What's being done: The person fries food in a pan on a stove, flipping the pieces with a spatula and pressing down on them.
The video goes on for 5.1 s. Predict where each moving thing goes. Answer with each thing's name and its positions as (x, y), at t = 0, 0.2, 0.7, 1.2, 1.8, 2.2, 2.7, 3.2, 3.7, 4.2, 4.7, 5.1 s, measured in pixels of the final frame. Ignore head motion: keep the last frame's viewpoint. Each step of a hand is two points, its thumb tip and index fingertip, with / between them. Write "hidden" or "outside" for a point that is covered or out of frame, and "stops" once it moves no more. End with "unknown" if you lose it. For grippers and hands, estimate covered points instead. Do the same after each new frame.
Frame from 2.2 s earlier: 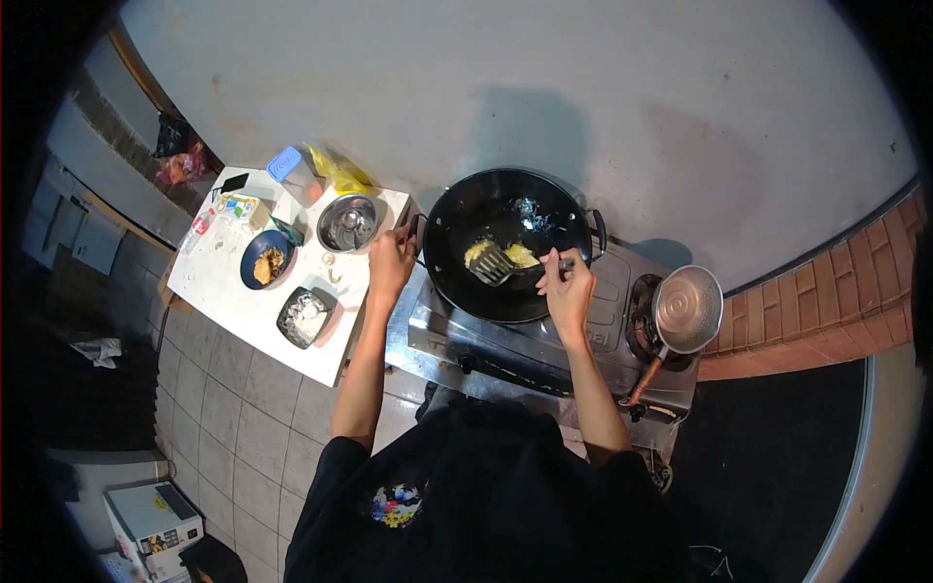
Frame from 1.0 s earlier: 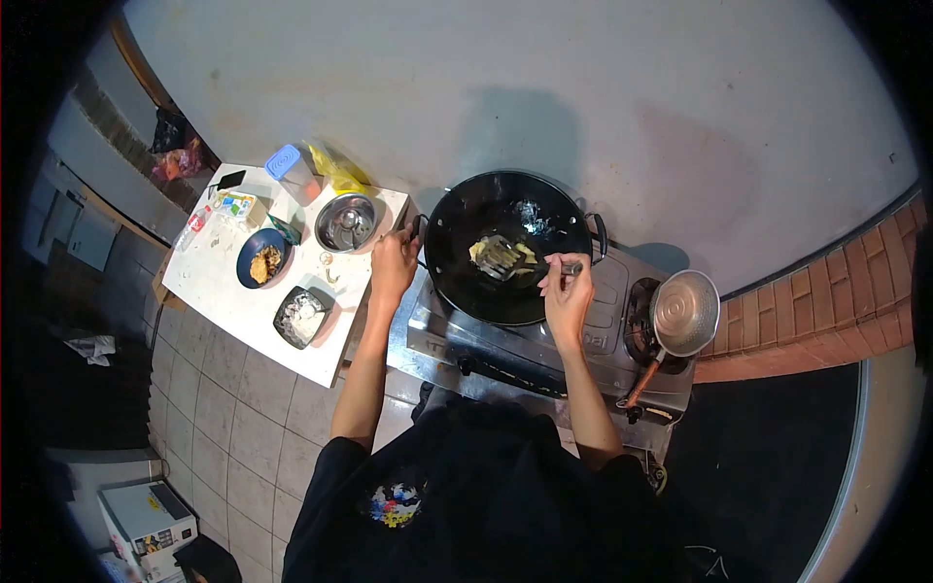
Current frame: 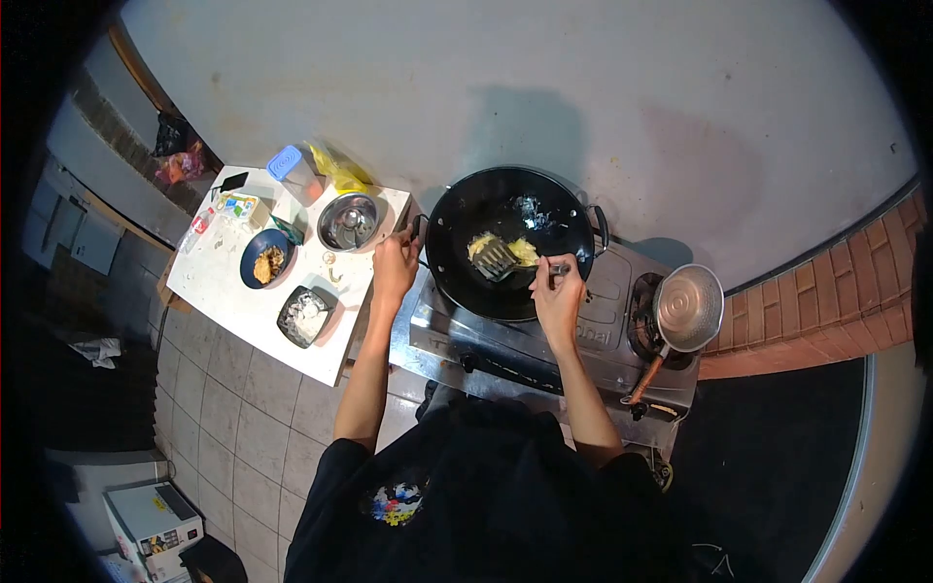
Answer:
black slotted spatula: (506, 265) (506, 265) (509, 260) (561, 247) (544, 251) (538, 251) (525, 254) (545, 251) (541, 250) (535, 255) (531, 265) (548, 260)
irregular pale yellow fritter: (523, 252) (523, 252) (523, 252) (523, 252) (501, 255) (497, 254) (498, 260) (519, 253) (520, 262) (516, 271) (506, 280) (496, 270)
right hand: (541, 261)/(544, 267) (541, 260)/(546, 265) (551, 256)/(552, 257) (583, 248)/(587, 246) (571, 219)/(572, 222) (585, 224)/(580, 228) (567, 233)/(561, 237) (600, 238)/(592, 242) (583, 264)/(579, 260) (580, 285)/(575, 277) (574, 297)/(573, 291) (587, 282)/(584, 275)

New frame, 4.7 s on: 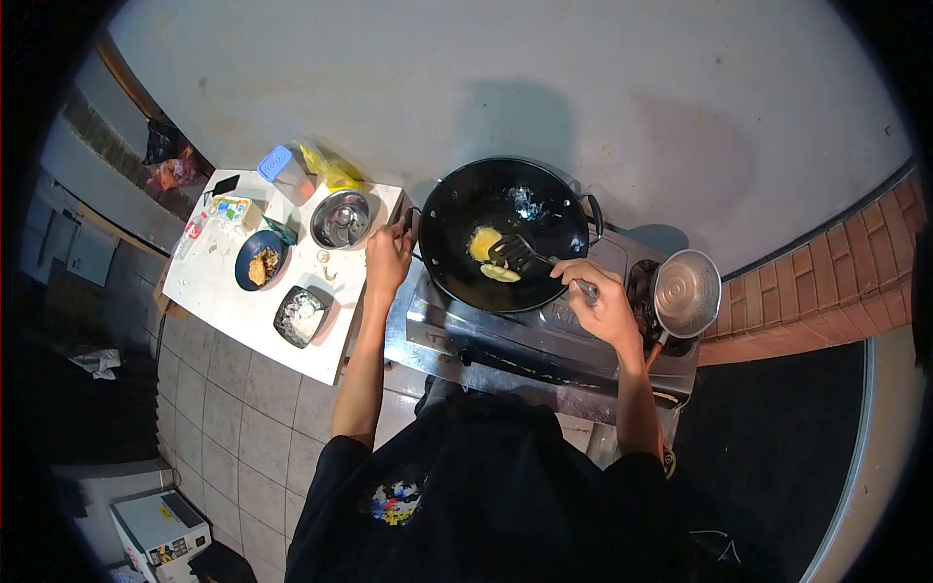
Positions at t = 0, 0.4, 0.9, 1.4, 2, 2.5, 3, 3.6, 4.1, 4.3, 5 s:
black slotted spatula: (525, 255) (542, 249) (513, 273) (532, 265) (532, 262) (530, 259) (549, 249) (523, 252) (539, 242) (537, 247) (531, 248)
irregular pale yellow fritter: (500, 271) (490, 261) (490, 261) (500, 260) (503, 248) stops
right hand: (570, 286)/(569, 280) (582, 270)/(579, 263) (559, 250)/(558, 258) (578, 234)/(579, 237) (577, 218)/(581, 221) (566, 220)/(572, 220) (585, 230)/(586, 235) (553, 235)/(555, 242) (570, 236)/(571, 240) (567, 234)/(571, 236) (564, 245)/(563, 253)

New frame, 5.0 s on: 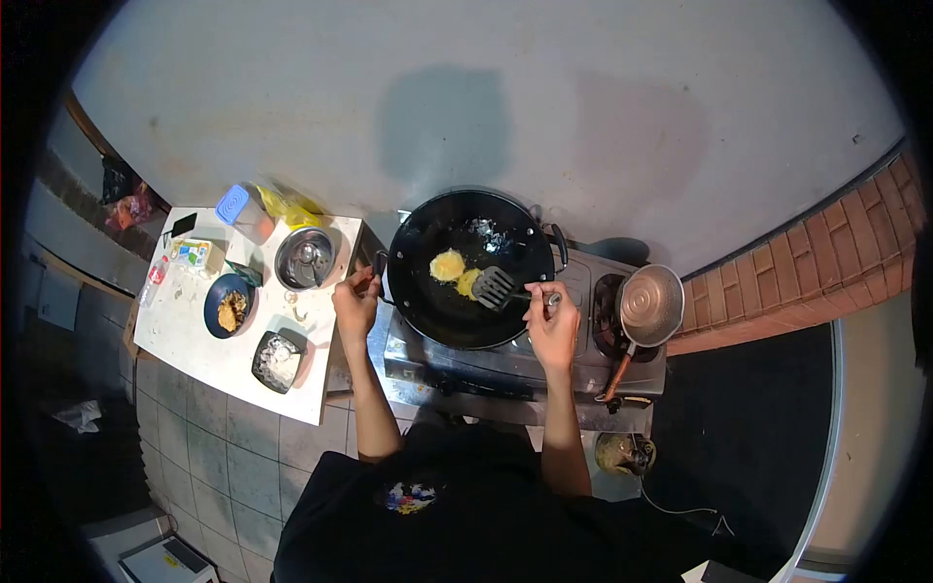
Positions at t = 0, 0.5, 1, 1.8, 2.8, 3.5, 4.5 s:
right hand: (535, 287)/(534, 294) (520, 289)/(524, 296) (520, 283)/(523, 290) (523, 292)/(526, 296) (527, 285)/(530, 288) (538, 293)/(537, 295) (519, 273)/(519, 288)

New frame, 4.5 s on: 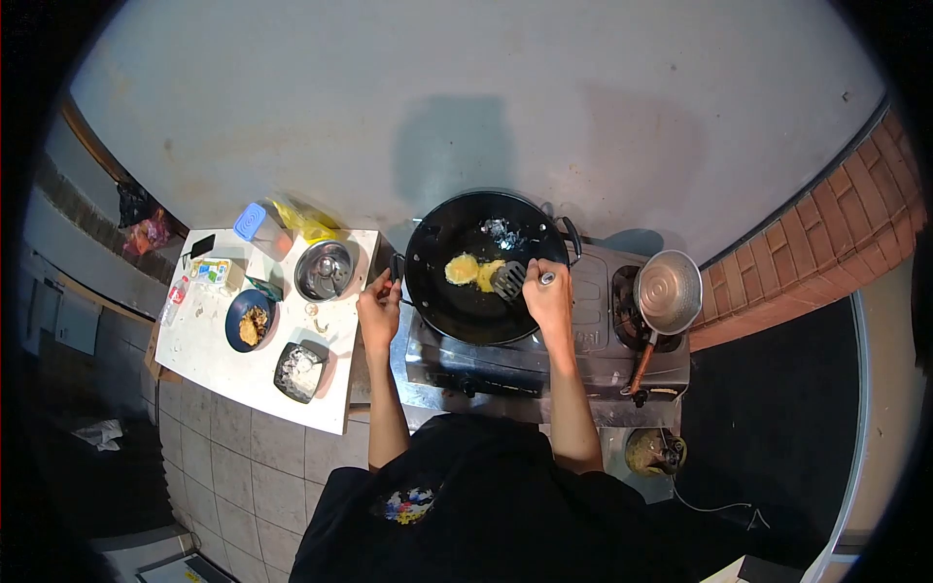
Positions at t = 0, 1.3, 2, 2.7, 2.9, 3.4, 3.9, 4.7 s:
black slotted spatula: (513, 280) (514, 283) (512, 281) (503, 291) (497, 294) (489, 278) (485, 281) (486, 272)
right hand: (533, 263)/(534, 279) (537, 262)/(538, 280) (540, 253)/(535, 267) (526, 273)/(525, 288) (517, 274)/(515, 287) (506, 264)/(506, 276) (496, 286)/(499, 299) (513, 274)/(506, 291)

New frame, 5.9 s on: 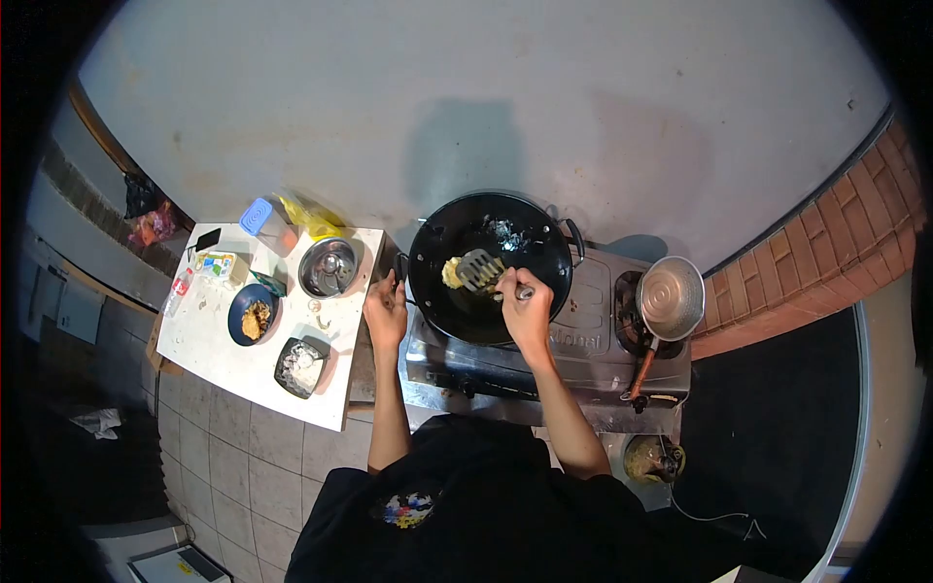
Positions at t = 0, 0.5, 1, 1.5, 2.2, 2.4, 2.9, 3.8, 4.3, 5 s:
black slotted spatula: (487, 275) (488, 286) (497, 289) (493, 291) (496, 284) (518, 275) (506, 287) (491, 284) (490, 276) (510, 285)
round golden fritter: (455, 271) (475, 279) stops
irregular pale yellow fritter: (488, 270) (507, 269) stops
right hand: (509, 271)/(506, 288) (515, 273)/(512, 288) (537, 269)/(524, 292) (529, 289)/(517, 299) (528, 280)/(522, 291) (559, 267)/(550, 284) (546, 273)/(534, 292) (523, 276)/(512, 289) (538, 270)/(523, 282) (546, 280)/(536, 294)

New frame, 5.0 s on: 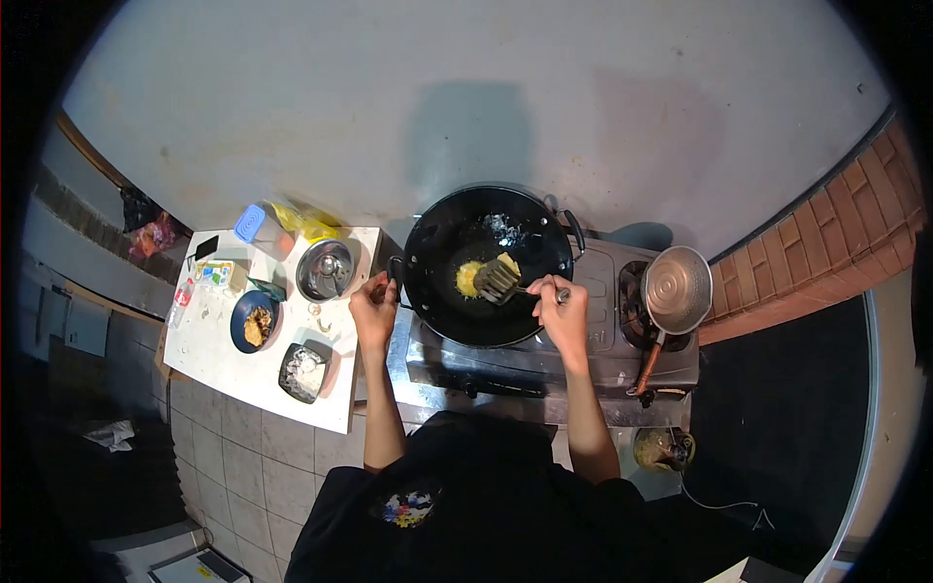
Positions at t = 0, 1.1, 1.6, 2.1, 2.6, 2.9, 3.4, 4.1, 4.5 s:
black slotted spatula: (506, 286) (478, 289) (478, 286) (480, 287) (480, 287) (481, 283) (479, 285) (481, 286) (483, 275)
right hand: (544, 279)/(534, 294) (518, 288)/(507, 297) (527, 281)/(515, 299) (523, 277)/(511, 296) (523, 276)/(511, 295) (530, 275)/(518, 295) (527, 270)/(517, 291) (525, 280)/(513, 289) (540, 272)/(527, 281)

